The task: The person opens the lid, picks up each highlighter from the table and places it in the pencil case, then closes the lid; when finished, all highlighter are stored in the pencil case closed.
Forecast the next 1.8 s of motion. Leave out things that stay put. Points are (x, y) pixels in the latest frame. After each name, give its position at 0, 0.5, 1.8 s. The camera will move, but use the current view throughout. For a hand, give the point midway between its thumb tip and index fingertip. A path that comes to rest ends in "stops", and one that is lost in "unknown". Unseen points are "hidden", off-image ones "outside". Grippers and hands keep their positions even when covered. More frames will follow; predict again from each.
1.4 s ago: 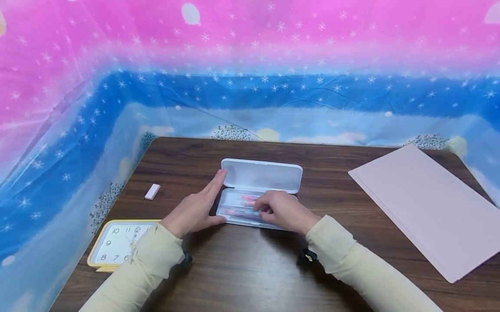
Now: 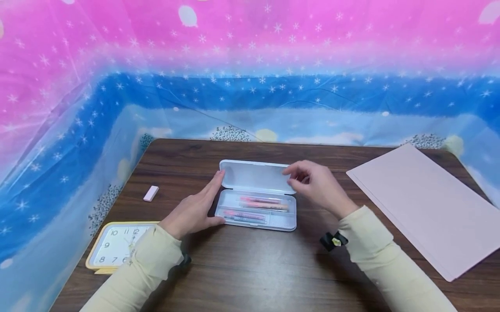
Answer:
white plastic pencil case: (258, 196) (258, 196) (256, 208)
left hand: (221, 194) (221, 194) (229, 212)
right hand: (280, 177) (286, 166) (276, 217)

